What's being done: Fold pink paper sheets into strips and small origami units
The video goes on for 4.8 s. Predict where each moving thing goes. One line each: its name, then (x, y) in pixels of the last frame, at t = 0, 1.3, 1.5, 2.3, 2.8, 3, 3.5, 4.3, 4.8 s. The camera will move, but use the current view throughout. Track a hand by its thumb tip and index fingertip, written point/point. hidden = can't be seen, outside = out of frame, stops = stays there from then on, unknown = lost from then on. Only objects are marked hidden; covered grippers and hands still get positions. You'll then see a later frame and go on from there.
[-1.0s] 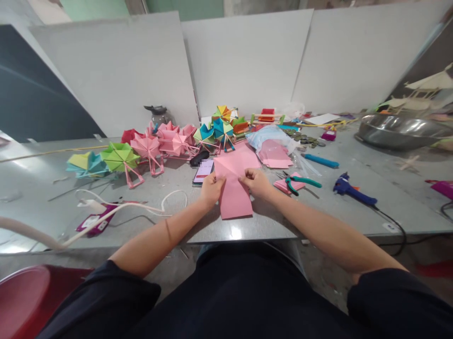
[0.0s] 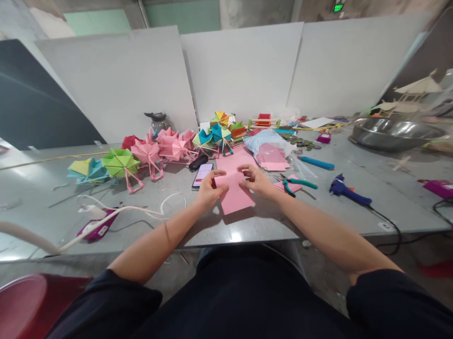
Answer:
left hand: (228, 186)/(225, 175) (232, 186)/(222, 175) (229, 186)/(220, 176) (235, 189)/(234, 186) (232, 187)/(232, 188) (233, 188)/(232, 189) (232, 188)/(230, 188) (232, 192)/(234, 186) (232, 190)/(233, 191)
right hand: (239, 185)/(238, 171) (239, 180)/(243, 168) (239, 183)/(241, 174) (235, 185)/(235, 184) (237, 181)/(235, 187) (237, 182)/(236, 189) (235, 181)/(235, 179) (238, 180)/(240, 186) (247, 176)/(245, 184)

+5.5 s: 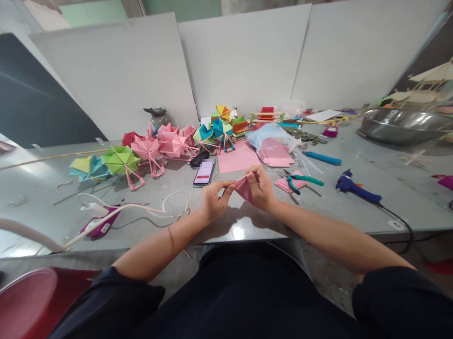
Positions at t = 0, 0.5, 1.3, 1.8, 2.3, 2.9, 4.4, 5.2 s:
creased pink origami paper: (243, 188) (241, 186) (236, 194) (234, 196) (233, 195) (232, 196) (238, 194) (233, 193)
left hand: (235, 186)/(237, 185) (232, 182)/(232, 180) (232, 182)/(232, 183) (234, 183)/(234, 187) (230, 180)/(234, 184) (230, 181)/(233, 185) (234, 189)/(231, 183) (232, 186)/(227, 188)
right hand: (248, 172)/(246, 179) (244, 179)/(242, 175) (242, 186)/(241, 187) (237, 186)/(240, 188) (238, 184)/(240, 188) (237, 185)/(239, 188) (244, 187)/(237, 185) (244, 183)/(237, 185)

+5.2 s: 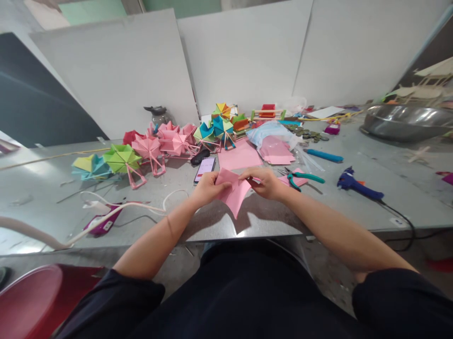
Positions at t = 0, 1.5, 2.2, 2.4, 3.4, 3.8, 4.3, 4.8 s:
left hand: (232, 184)/(227, 186) (237, 185)/(236, 187) (231, 186)/(235, 186) (230, 196)/(230, 177) (228, 179)/(229, 176) (229, 179)/(228, 178) (225, 177)/(228, 177) (232, 182)/(234, 184)
right hand: (244, 180)/(237, 182) (236, 188)/(237, 187) (238, 186)/(242, 187) (240, 182)/(243, 183) (239, 177)/(244, 183) (240, 177)/(243, 184) (242, 179)/(241, 183) (242, 181)/(241, 184)

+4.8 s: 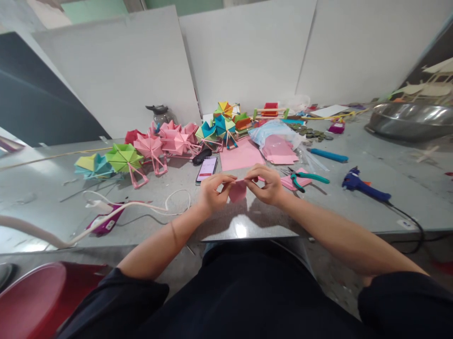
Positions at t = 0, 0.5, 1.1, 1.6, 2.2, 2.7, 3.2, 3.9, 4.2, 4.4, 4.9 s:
creased pink origami paper: (237, 190) (237, 191) (237, 190) (239, 191) (229, 175) (244, 176) (244, 174) (242, 166) (241, 165) stops
left hand: (234, 182)/(237, 184) (235, 184)/(237, 186) (233, 181)/(235, 183) (239, 185)/(240, 187) (215, 163)/(215, 170) (241, 187)/(236, 195) (244, 189)/(239, 195) (244, 184)/(241, 191) stops
right hand: (245, 181)/(244, 184) (246, 183)/(246, 185) (242, 183)/(236, 184) (241, 187)/(237, 188) (241, 176)/(242, 171) (250, 170)/(254, 170) (251, 161)/(250, 165) (236, 179)/(242, 184) (236, 179)/(242, 185) (237, 176)/(246, 184) (258, 154)/(261, 162)

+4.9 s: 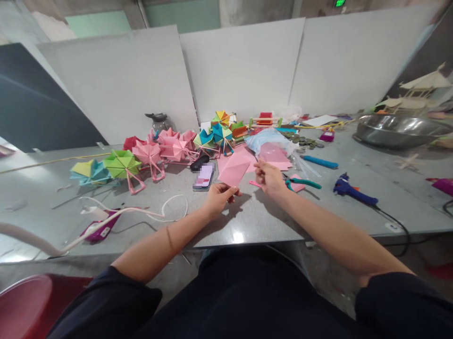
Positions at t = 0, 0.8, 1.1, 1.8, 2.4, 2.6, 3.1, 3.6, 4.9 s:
creased pink origami paper: (236, 170) (235, 188) (233, 181) (232, 179) (235, 188) (239, 189) (232, 187) stops
left hand: (241, 186)/(239, 194) (236, 186)/(232, 185) (242, 198)/(230, 174) (227, 187)/(230, 182) (225, 189)/(223, 177) (229, 191)/(233, 186) (237, 201)/(241, 199) (239, 200)/(241, 198) (231, 205)/(242, 205)
right hand: (254, 161)/(257, 168) (234, 187)/(235, 189) (233, 184)/(241, 189) (240, 179)/(246, 181) (249, 187)/(247, 175) (246, 191)/(247, 173) (250, 174)/(248, 177) (246, 176)/(247, 173) (249, 193)/(259, 193)

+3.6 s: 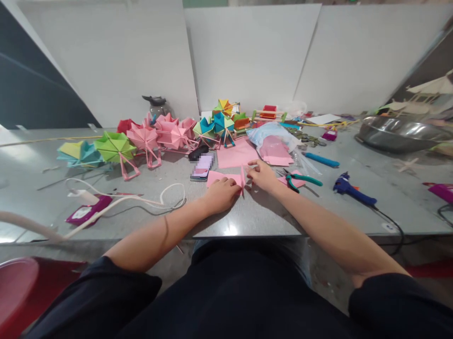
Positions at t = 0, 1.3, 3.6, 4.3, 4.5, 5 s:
creased pink origami paper: (229, 180) (230, 183) (230, 184) (228, 183) (229, 186) (231, 191)
left hand: (237, 193)/(239, 192) (228, 198)/(240, 199) (231, 200)/(241, 199) (231, 201)/(237, 198) (222, 189)/(226, 184) (222, 191)/(221, 193)
right hand: (245, 170)/(247, 167) (247, 187)/(257, 187) unknown

